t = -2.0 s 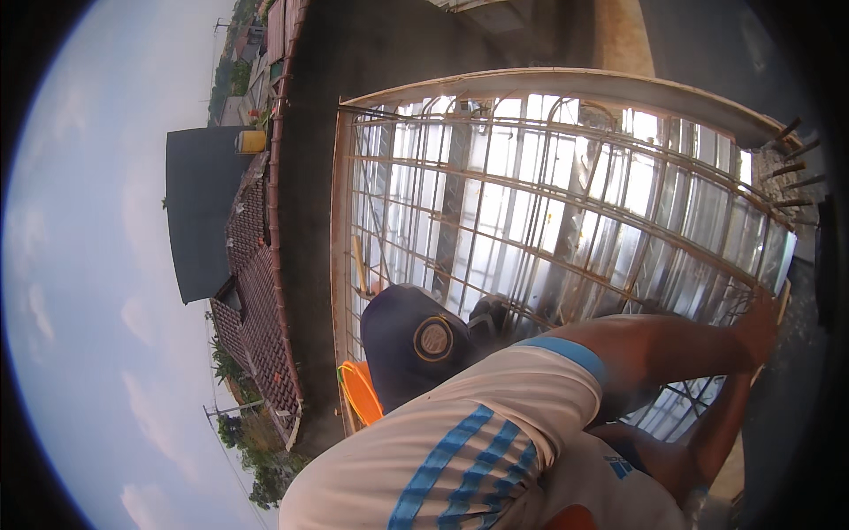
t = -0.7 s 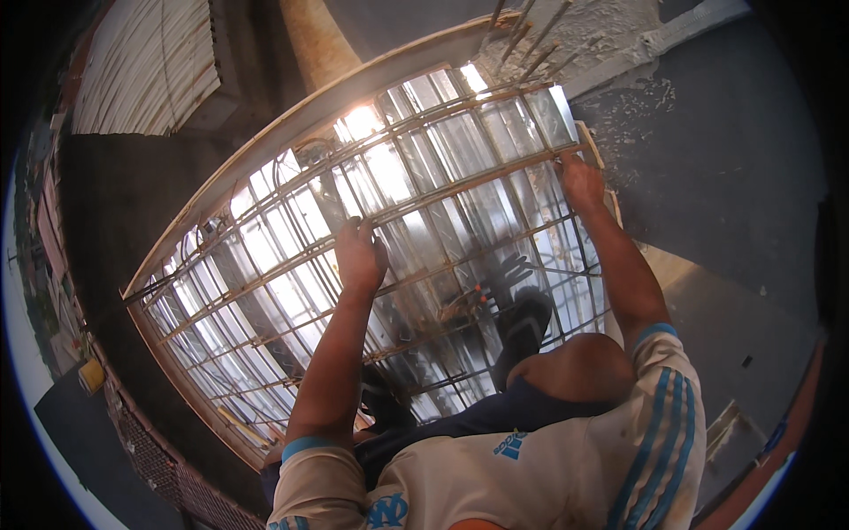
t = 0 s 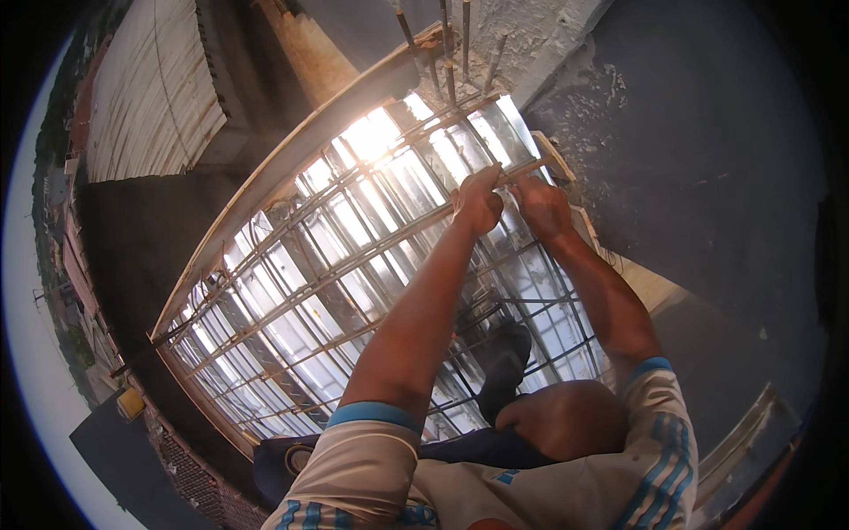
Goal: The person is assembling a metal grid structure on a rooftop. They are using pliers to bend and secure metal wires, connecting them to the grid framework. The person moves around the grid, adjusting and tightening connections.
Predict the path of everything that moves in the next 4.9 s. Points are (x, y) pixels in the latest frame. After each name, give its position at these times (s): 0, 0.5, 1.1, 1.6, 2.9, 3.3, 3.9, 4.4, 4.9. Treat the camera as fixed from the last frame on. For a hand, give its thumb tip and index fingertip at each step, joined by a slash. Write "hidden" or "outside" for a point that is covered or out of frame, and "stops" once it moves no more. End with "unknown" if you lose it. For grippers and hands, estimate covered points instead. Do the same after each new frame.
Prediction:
pliers with black and orange handles: (478, 310) (478, 310) (478, 310) (478, 310) (582, 263) (582, 188) (572, 183) (570, 185) (566, 209)
left hand: (488, 199)/(491, 167) (490, 205)/(497, 165) (489, 210)/(496, 164) (503, 250)/(503, 250) (490, 236)/(497, 229) (498, 243)/(503, 236) (498, 247)/(503, 240) (506, 244)/(511, 238) (500, 225)/(503, 202)
right hand: (510, 189)/(517, 180) (510, 187)/(515, 180) (514, 177)/(511, 185) (515, 173)/(513, 185) (581, 306)/(569, 273) (585, 223)/(585, 219) (577, 220)/(583, 219) (576, 211)/(579, 206) (546, 224)/(553, 237)

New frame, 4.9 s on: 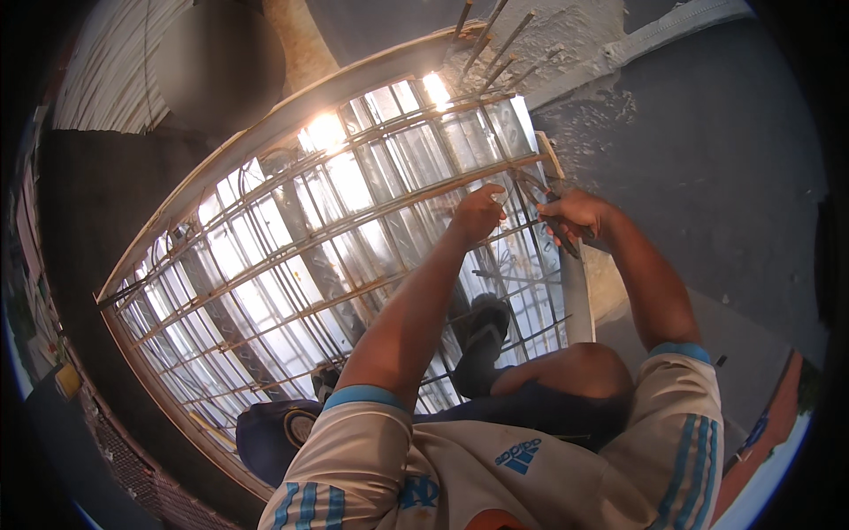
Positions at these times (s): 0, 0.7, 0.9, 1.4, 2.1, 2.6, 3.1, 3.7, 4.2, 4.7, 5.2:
pliers with black and orange handles: (545, 207) (551, 205) (549, 204) (564, 210) (556, 215) (561, 212) (564, 211) (557, 217) (505, 223) (480, 203) (481, 212)
left hand: (497, 206)/(501, 187) (538, 203)/(545, 193) (539, 203)/(548, 186) (548, 202)/(554, 190) (542, 208)/(557, 202) (548, 202)/(555, 193) (549, 202)/(554, 189) (547, 203)/(552, 190) (500, 226)/(494, 211) (468, 213)/(471, 201) (488, 235)/(483, 224)
right hand: (542, 209)/(546, 221) (556, 225)/(566, 210) (566, 227)/(569, 227) (578, 198)/(582, 186) (568, 244)/(577, 243) (564, 229)/(575, 221) (561, 226)/(569, 232) (557, 240)/(558, 234) (490, 261)/(475, 267) (474, 273)/(466, 275) (515, 193)/(510, 196)

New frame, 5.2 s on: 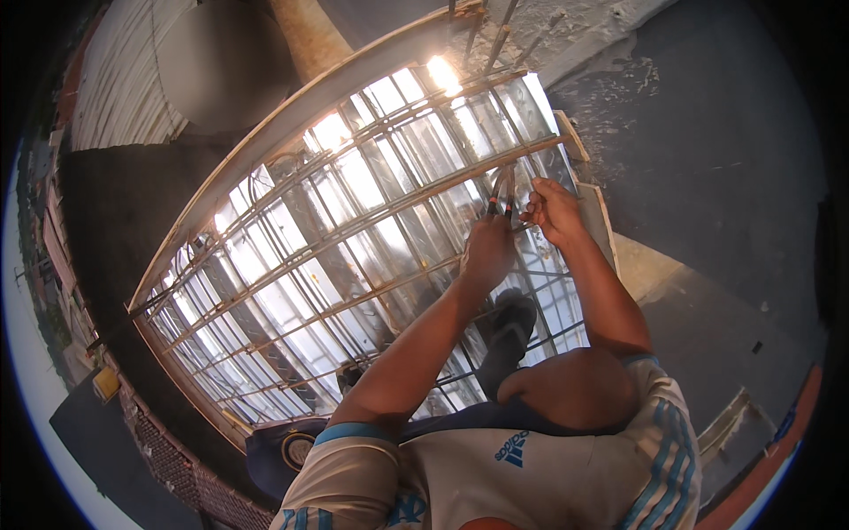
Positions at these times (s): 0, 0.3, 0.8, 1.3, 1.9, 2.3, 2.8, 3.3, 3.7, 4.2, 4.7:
pliers with black and orange handles: (501, 203) (507, 207) (510, 210) (500, 211) (502, 213) (500, 222) stops
thin tie wire: hidden hidden hidden hidden hidden hidden hidden (426, 273) (393, 292) (355, 307) (345, 301)
left hand: (509, 227)/(504, 215) (503, 229)/(492, 229) (512, 269)/(501, 256) (497, 253)/(490, 255) (513, 277)/(504, 256) (393, 225)/(384, 212) (397, 245)/(378, 204) (420, 282)/(422, 260) (391, 311)/(392, 301) (347, 316)/(349, 313) (335, 311)/(339, 313)
right hand: (537, 180)/(532, 183) (530, 179)/(528, 180) (533, 184)/(528, 182) (516, 197)/(516, 202) (536, 169)/(536, 169) (531, 164)/(533, 165) (563, 158)/(565, 159) (427, 285)/(431, 281) (402, 308)/(405, 303) (366, 304)/(379, 295) (355, 294)/(362, 284)

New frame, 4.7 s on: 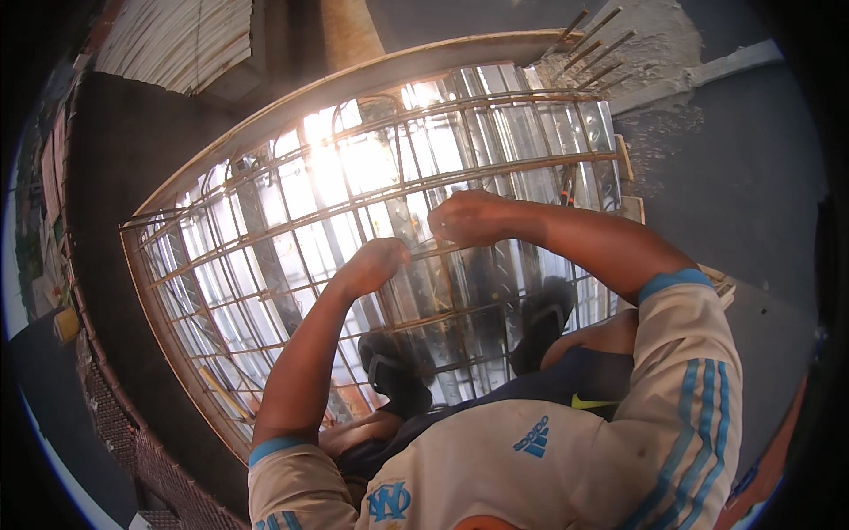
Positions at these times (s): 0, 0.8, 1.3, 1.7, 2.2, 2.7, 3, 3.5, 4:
thin tie wire: (421, 246) hidden hidden (504, 147) (477, 155) (476, 155) (477, 161) (484, 154) (480, 155)
left hand: (405, 256)/(403, 262) (372, 209)/(373, 197) (370, 205)/(374, 194) (431, 216)/(431, 209) (465, 173)/(464, 177) (450, 187)/(454, 201) (454, 184)/(457, 198) (454, 178)/(462, 189) (450, 173)/(463, 179)
right hand: (441, 237)/(444, 232) (510, 171)/(508, 172) (516, 158)/(513, 157) (518, 137)/(517, 140) (496, 146)/(498, 147) (488, 151)/(490, 149) (492, 152)/(495, 149) (497, 145)/(501, 144) (505, 145)/(507, 148)

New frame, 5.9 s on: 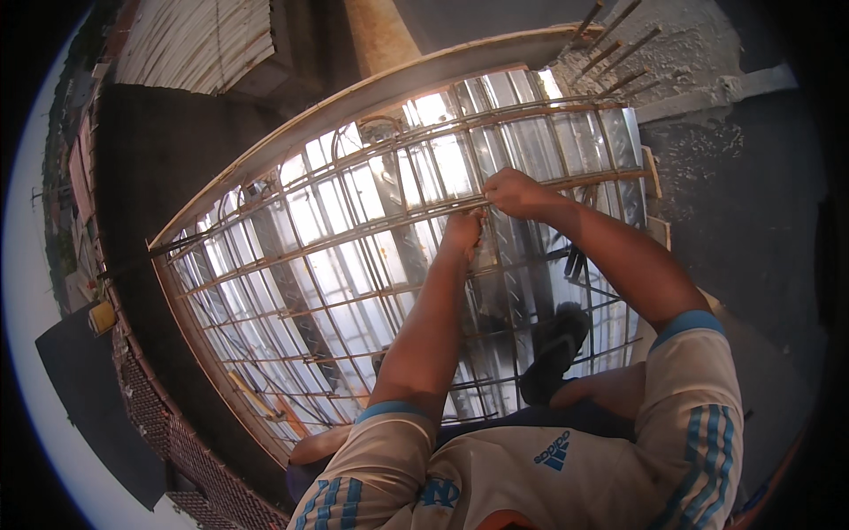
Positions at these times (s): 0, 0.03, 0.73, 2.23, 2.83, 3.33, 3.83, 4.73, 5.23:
pliers with black and orange handles: (577, 258) (577, 258) (577, 258) (577, 258) (577, 258) (577, 258) (577, 258) (594, 234) (614, 250)
left hand: (479, 207)/(485, 217) (480, 208)/(487, 217) (477, 212)/(484, 211) (471, 208)/(469, 204) (482, 200)/(476, 192) (490, 197)/(480, 189) (488, 229)/(483, 230) (532, 268)/(514, 228) (542, 252)/(517, 216)
right hand: (490, 199)/(497, 204) (491, 204)/(497, 207) (500, 229)/(498, 223) (491, 207)/(497, 205) (487, 214)/(486, 208) (480, 207)/(479, 204) (503, 201)/(514, 188) (591, 215)/(597, 222) (622, 254)/(623, 250)

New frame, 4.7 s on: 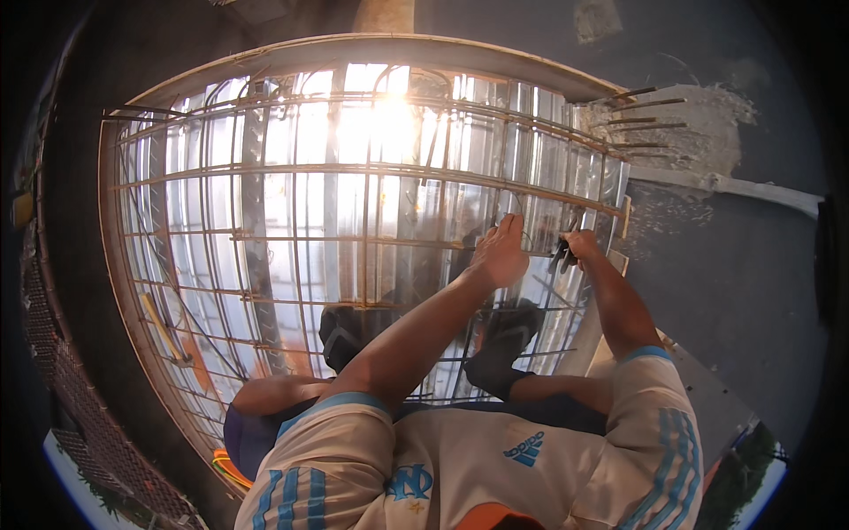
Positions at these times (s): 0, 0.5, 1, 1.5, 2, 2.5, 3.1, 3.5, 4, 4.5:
pliers with black and orange handles: (566, 246) (591, 260) (560, 177) (548, 176) (543, 179) (554, 191) (550, 209) (547, 211) (550, 238) (546, 212)
left hand: (523, 255)/(514, 218) (538, 243)/(522, 208) (541, 247)/(533, 210) (543, 251)/(533, 214) (534, 259)/(536, 227) (525, 249)/(522, 238) (528, 237)/(512, 218) (522, 221)/(517, 193) (526, 213)/(532, 197) (526, 208)/(530, 183)
right hand: (558, 233)/(561, 240) (587, 268)/(588, 267) (560, 189)/(554, 159) (546, 191)/(542, 161) (539, 194)/(544, 167) (547, 198)/(558, 184) (554, 206)/(563, 206) (552, 210)/(561, 204) (532, 235)/(539, 239) (562, 230)/(570, 225)

